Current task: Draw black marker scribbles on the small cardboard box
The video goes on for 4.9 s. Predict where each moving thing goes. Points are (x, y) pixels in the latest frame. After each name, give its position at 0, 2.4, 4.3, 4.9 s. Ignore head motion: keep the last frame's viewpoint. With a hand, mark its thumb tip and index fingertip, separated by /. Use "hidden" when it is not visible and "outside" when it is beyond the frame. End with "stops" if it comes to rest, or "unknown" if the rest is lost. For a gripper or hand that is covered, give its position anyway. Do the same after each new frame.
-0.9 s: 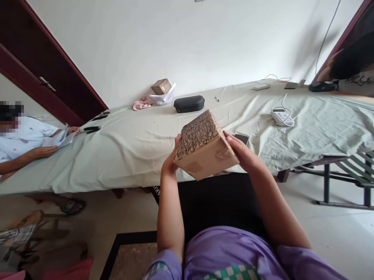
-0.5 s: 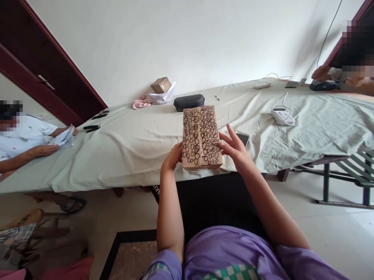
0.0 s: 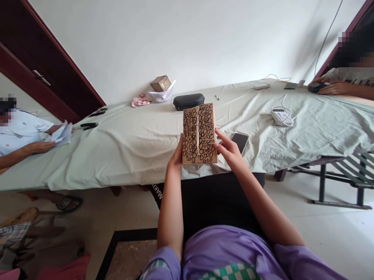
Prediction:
small cardboard box with black scribbles: (199, 135) (186, 152) (208, 130) (189, 129)
right hand: (213, 143)/(214, 128) (200, 160)/(199, 143) unknown

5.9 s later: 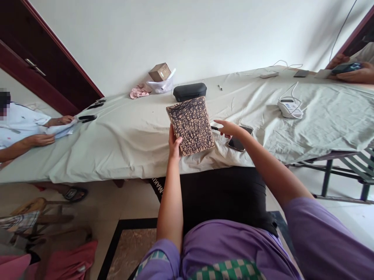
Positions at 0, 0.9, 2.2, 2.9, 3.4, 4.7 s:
black marker pen: (221, 130) (236, 117) (204, 122) (217, 120) (223, 113) (218, 94)
left hand: (182, 137)/(174, 122) (176, 141)/(176, 128) (200, 145)/(180, 117) (204, 141)/(181, 115) (202, 142)/(181, 116) (201, 143)/(180, 116)
right hand: (220, 131)/(215, 121) (226, 113)/(226, 117) (195, 116)/(197, 115) (207, 112)/(210, 113) (208, 105)/(213, 109) (199, 95)/(211, 102)

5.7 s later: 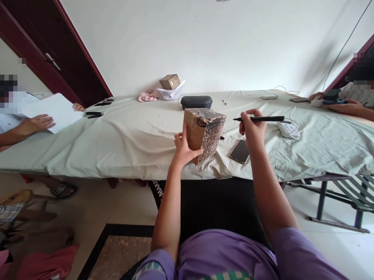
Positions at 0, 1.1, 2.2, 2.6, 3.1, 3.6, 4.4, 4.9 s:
small cardboard box with black scribbles: (204, 135) (196, 132) stops
black marker pen: (260, 119) (224, 134) (238, 139) (238, 141) (232, 141) (225, 137) (238, 136) (232, 140)
black marker cap: (222, 138) (222, 138) (222, 138) (222, 138) (222, 138) (220, 136) (244, 126) (235, 134)
left hand: (202, 150)/(186, 126) (195, 149)/(179, 132) stops
right hand: (241, 114)/(244, 118) (221, 138)/(216, 130) (240, 143)/(235, 139) (242, 146)/(237, 141) (235, 144)/(231, 138) (218, 137)/(219, 133) (242, 126)/(236, 132) (234, 126)/(230, 136)

